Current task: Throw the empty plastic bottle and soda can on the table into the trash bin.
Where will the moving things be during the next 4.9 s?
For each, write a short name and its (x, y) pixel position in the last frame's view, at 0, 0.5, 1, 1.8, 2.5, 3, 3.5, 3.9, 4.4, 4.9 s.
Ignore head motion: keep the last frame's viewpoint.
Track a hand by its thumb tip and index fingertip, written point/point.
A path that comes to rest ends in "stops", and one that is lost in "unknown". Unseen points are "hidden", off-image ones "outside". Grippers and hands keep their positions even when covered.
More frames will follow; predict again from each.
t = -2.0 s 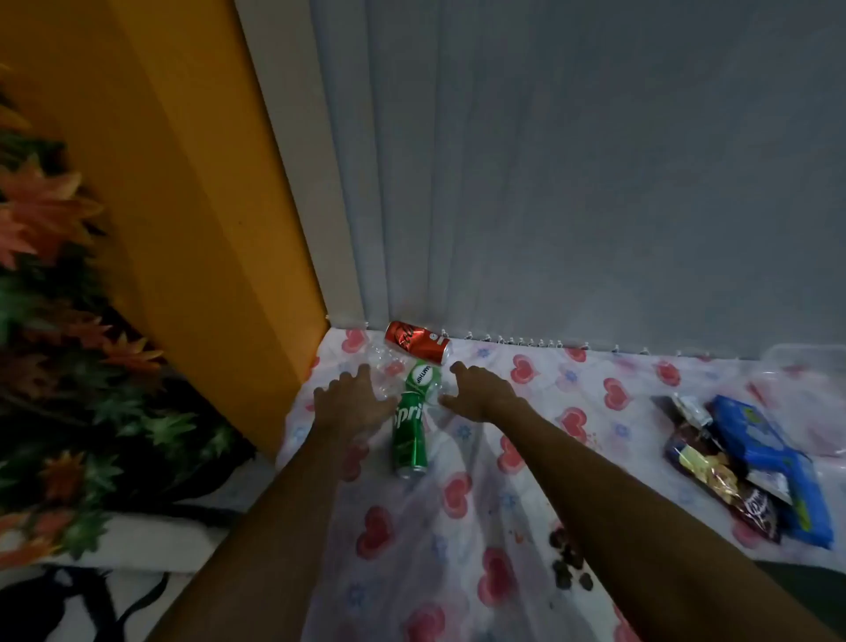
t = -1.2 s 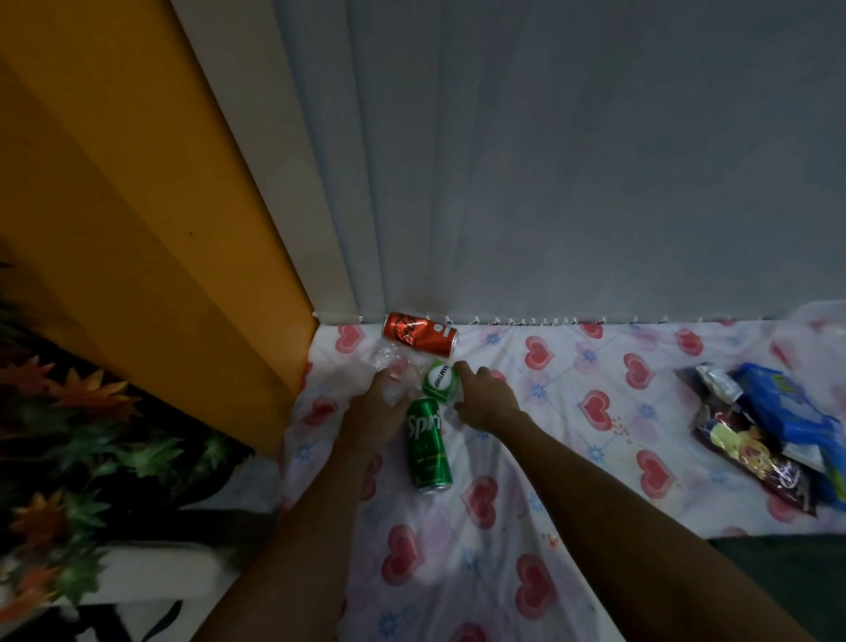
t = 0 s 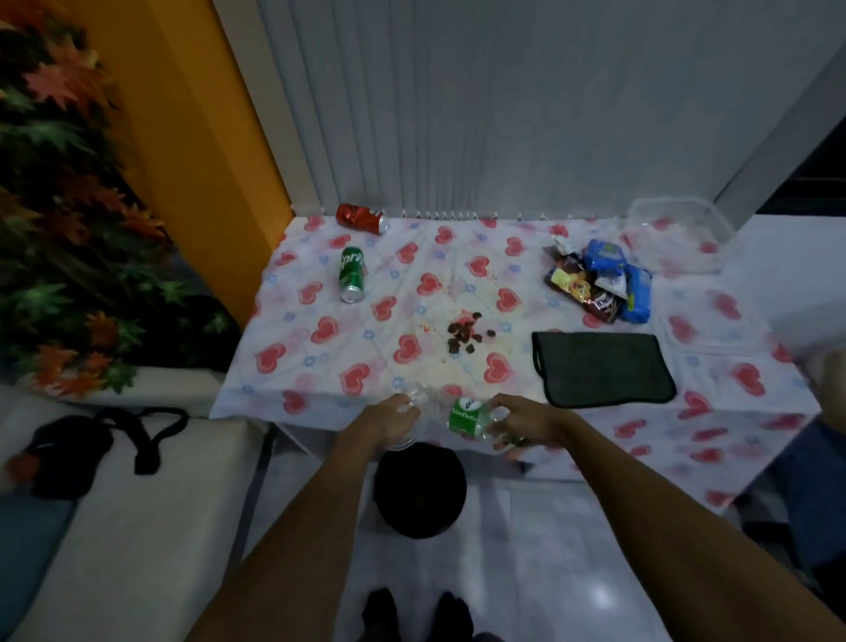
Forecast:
clear plastic bottle with green label: (463, 416) (444, 523) (434, 512) (429, 491) stops
small clear plastic bottle: (407, 421) (407, 490) (404, 501) hidden hidden hidden hidden hidden hidden hidden
green Sprite can: (352, 274) (352, 274) (352, 274) (352, 274) (352, 274) (352, 274) (349, 272) (344, 269) (350, 304) (374, 415)
red cola can: (361, 218) (361, 218) (361, 218) (361, 218) (361, 218) (361, 218) (357, 217) (363, 219) (377, 246) (415, 355)
left hand: (421, 405)/(410, 400) (433, 491)/(396, 478) (415, 506)/(392, 495) (416, 487)/(396, 480) (392, 280)/(365, 287) (359, 238)/(340, 236) (358, 255)/(348, 243) (354, 247)/(341, 241) (361, 278)/(339, 267) (389, 393)/(363, 385)
right hand: (492, 434)/(485, 417) (445, 526)/(456, 513) (426, 512)/(443, 515) (442, 500)/(442, 498) (401, 276)/(405, 271) (376, 220)/(378, 217) (364, 222)/(373, 204) (368, 226)/(379, 209) (387, 263)/(399, 238) (430, 389)/(446, 361)

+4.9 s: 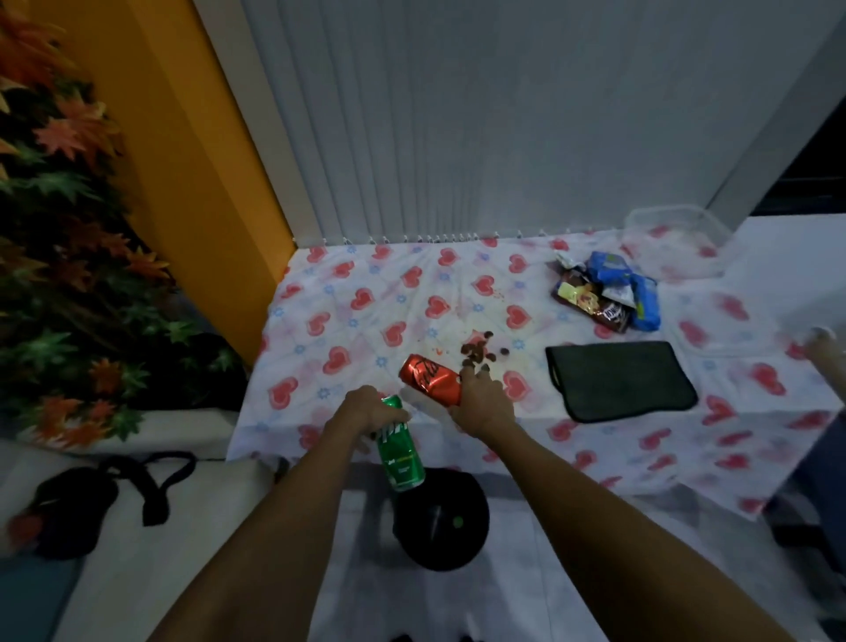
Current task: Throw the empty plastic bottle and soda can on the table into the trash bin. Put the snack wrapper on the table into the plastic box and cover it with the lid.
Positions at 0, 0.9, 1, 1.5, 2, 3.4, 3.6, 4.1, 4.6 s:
green Sprite can: (398, 446) (418, 511) (417, 499) (439, 500) (439, 500) hidden hidden hidden hidden
red cola can: (432, 380) (453, 513) (449, 514) (424, 520) (424, 520) hidden hidden hidden hidden
blue snack packet with yellow lettering: (609, 269) (609, 269) (609, 269) (609, 269) (609, 269) (609, 269) (611, 271) (604, 258) (650, 221)
long blue snack packet: (645, 302) (645, 302) (645, 302) (645, 302) (645, 302) (645, 302) (647, 297) (667, 283) (673, 249)
left hand: (413, 421)/(385, 415) (429, 507)/(393, 471) (432, 500)/(396, 465) (437, 470)/(410, 450) (467, 394)/(442, 377) (642, 264)/(610, 254) (645, 263)/(607, 246) (630, 254)/(602, 230) (663, 229)/(658, 206)
right hand: (453, 414)/(466, 385) (452, 514)/(469, 528) (454, 512)/(468, 518) (464, 488)/(475, 491) (505, 412)/(523, 407) (650, 292)/(666, 289) (640, 290)/(664, 285) (659, 272)/(667, 265) (682, 255)/(678, 243)

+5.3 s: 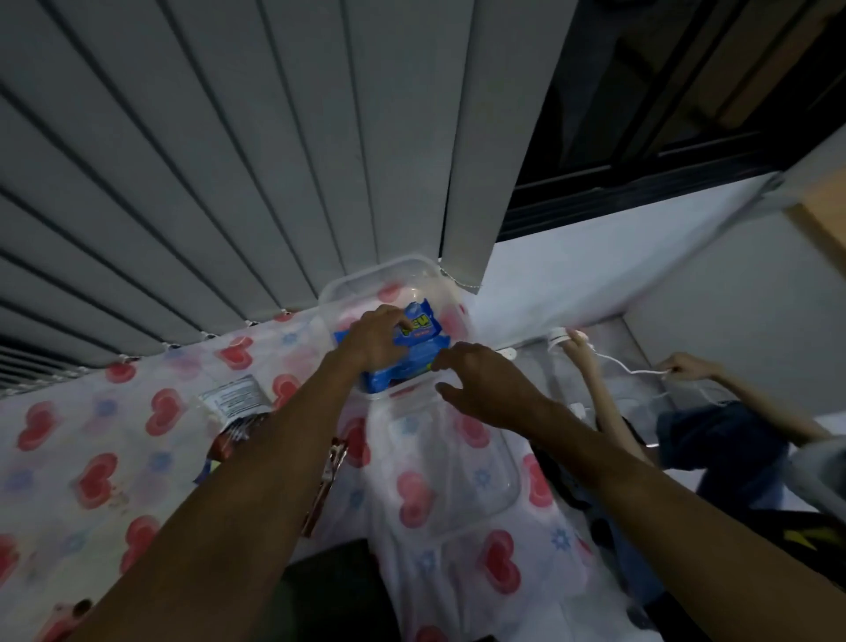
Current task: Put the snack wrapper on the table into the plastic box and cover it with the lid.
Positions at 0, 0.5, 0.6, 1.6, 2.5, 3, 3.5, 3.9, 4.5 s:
blue snack packet with yellow lettering: (408, 326) (391, 331) (391, 331) (391, 331) (391, 331) (391, 331) (391, 331) (391, 331) hidden
small silver sachet: (235, 400) (235, 400) (237, 398) (324, 326) (388, 288) (384, 297) (384, 297) (384, 297) hidden
small silver sachet: hidden hidden hidden (376, 295) (397, 278) (397, 278) (397, 278) (397, 278) hidden
brown Koko Krunch packet: (284, 463) (284, 463) (284, 463) (284, 463) (284, 463) (284, 463) (264, 484) (287, 368) (396, 331)
left hand: (400, 353)/(406, 330) (243, 398)/(233, 375) (224, 421)/(210, 391) (319, 348)/(311, 313) (391, 320)/(400, 287) (230, 387)/(211, 386) (235, 444)/(223, 450) (253, 314)/(233, 313) (388, 313)/(368, 278)
right hand: (438, 386)/(437, 367) (264, 478)/(265, 430) (267, 480)/(268, 430) (387, 299)/(396, 301) (403, 337)/(404, 328) (240, 412)/(245, 399) (254, 472)/(289, 438) (291, 355)/(330, 335) (403, 333)/(404, 297)

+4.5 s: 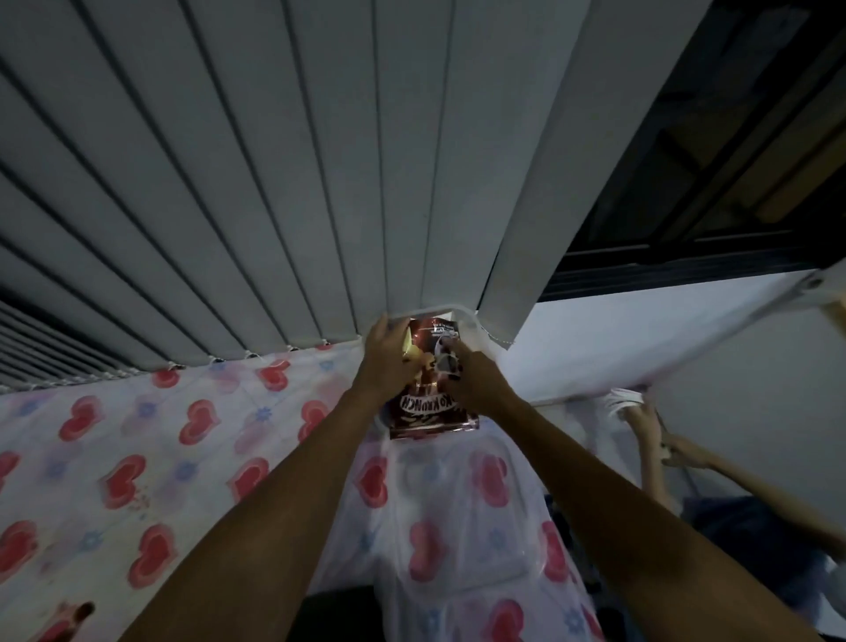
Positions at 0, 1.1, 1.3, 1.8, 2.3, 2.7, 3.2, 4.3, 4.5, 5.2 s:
clear plastic lid: (463, 516) (463, 516) (463, 516) (454, 538) (438, 417) (437, 288) (432, 326) (428, 369) stops
left hand: (425, 358)/(410, 322) (425, 394)/(404, 362) (404, 471)/(389, 446) (411, 566)/(390, 526) (313, 503)/(312, 398) (387, 425)/(277, 269) (376, 332)/(366, 323) (384, 355)/(369, 366) (388, 357)/(365, 339) (385, 356)/(359, 335)
right hand: (436, 380)/(441, 344) (481, 401)/(497, 375) (497, 477)/(516, 450) (509, 574)/(531, 551) (484, 496)/(557, 394) (527, 359)/(587, 250) (512, 304)/(505, 291) (483, 334)/(480, 318) (476, 340)/(480, 312) (467, 345)/(481, 317)

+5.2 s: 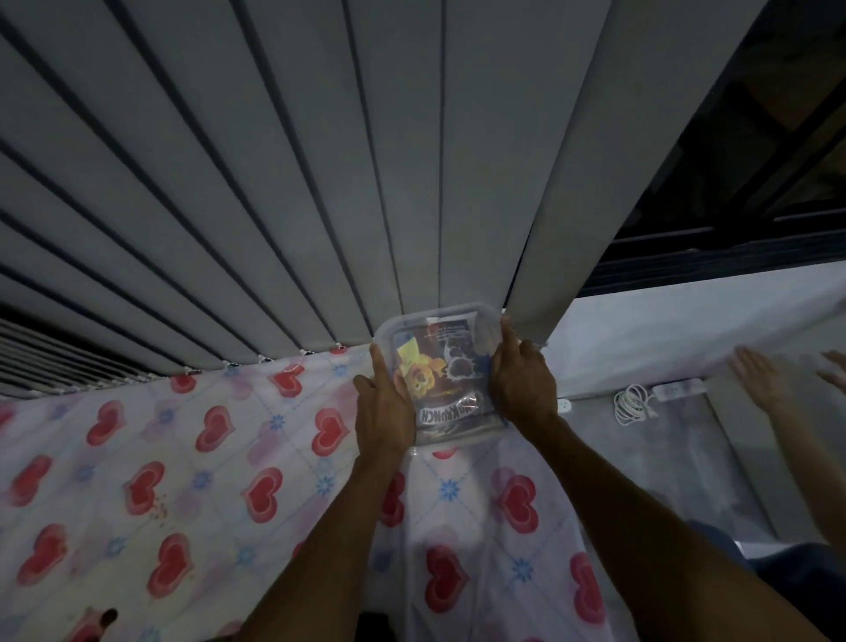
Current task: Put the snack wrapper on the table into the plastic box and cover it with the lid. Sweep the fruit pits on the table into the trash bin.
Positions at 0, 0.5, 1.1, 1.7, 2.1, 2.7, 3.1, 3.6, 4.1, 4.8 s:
brown Koko Krunch packet: (442, 377) (385, 392) (396, 396) (400, 388) (401, 385) (394, 388) stops
clear plastic lid: (443, 375) (386, 389) (400, 396) (406, 386) stops
clear plastic box: (443, 383) (387, 396) (401, 401) (408, 392) stops
left hand: (397, 369)/(370, 344) (335, 383)/(310, 355) (352, 383)/(327, 358) (350, 374)/(328, 355) (350, 376)/(328, 357) (263, 473)/(237, 450) outside outside outside outside
right hand: (490, 354)/(506, 321) (443, 364)/(451, 335) (457, 370)/(470, 342) (459, 359)/(470, 334) (461, 359)/(473, 335) (364, 445)/(388, 418) outside outside outside outside

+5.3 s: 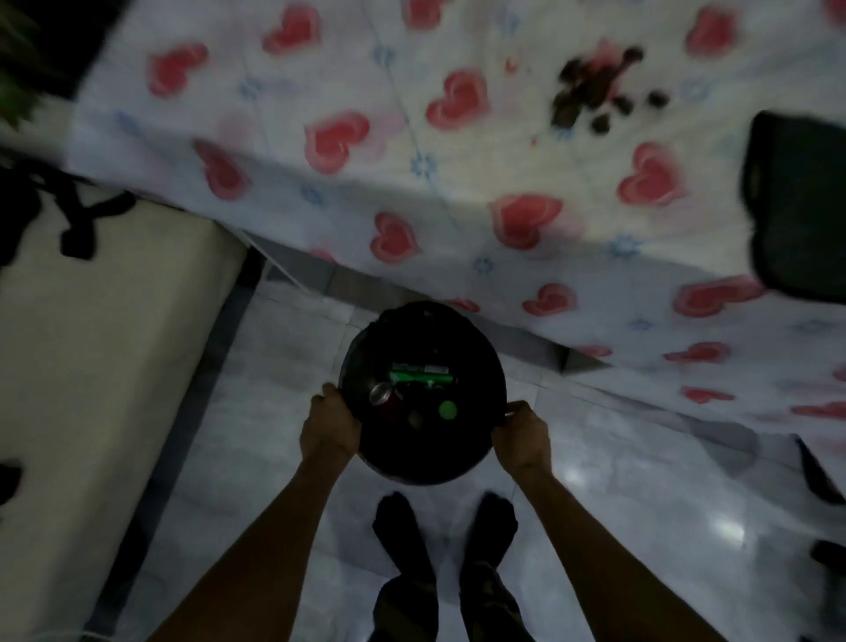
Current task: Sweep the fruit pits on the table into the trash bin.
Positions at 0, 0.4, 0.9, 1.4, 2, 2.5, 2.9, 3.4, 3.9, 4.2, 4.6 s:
clear plastic bottle with green label: (435, 414) (450, 472) (508, 504) (548, 491) (616, 366) (543, 414) (549, 410) (527, 454) (546, 387) (565, 358) (566, 369)
green Sprite can: (420, 375) (417, 414) (447, 339) (471, 351) (542, 304) (489, 339) (499, 351) (490, 389) (493, 361) (510, 336) (507, 343)
red cola can: (389, 404) (363, 472) (322, 492) (367, 467) (467, 357) (404, 374) (419, 387) (410, 425) (437, 385) (457, 368) (454, 374)
black trash bin: (423, 392) (427, 444) (468, 429) (518, 413) (588, 315) (520, 363) (523, 367) (506, 409) (526, 363) (543, 347) (544, 355)
dark green cloth: (800, 205) (800, 205) (800, 205) (800, 205) outside outside (815, 56) (657, 64) (605, 96) (570, 139) (554, 175)
pile of brown fruit pits: (600, 90) (600, 90) (600, 90) (600, 90) (600, 90) (600, 90) (600, 90) (586, 101) (566, 126) (527, 173) (509, 216)
left hand: (350, 411)/(335, 401) (302, 437)/(289, 447) (181, 280)/(104, 364) (228, 271)/(133, 322) (369, 219)/(341, 235) (344, 247)/(310, 256) (364, 265)/(341, 282) (355, 324)/(353, 343) (405, 313)/(406, 320) (417, 300)/(425, 302) (424, 304)/(426, 313)
right hand: (502, 427)/(503, 415) (557, 472)/(559, 466) outside outside outside outside outside outside (607, 75)/(587, 53) (586, 141)/(548, 118) (565, 194)/(536, 157)

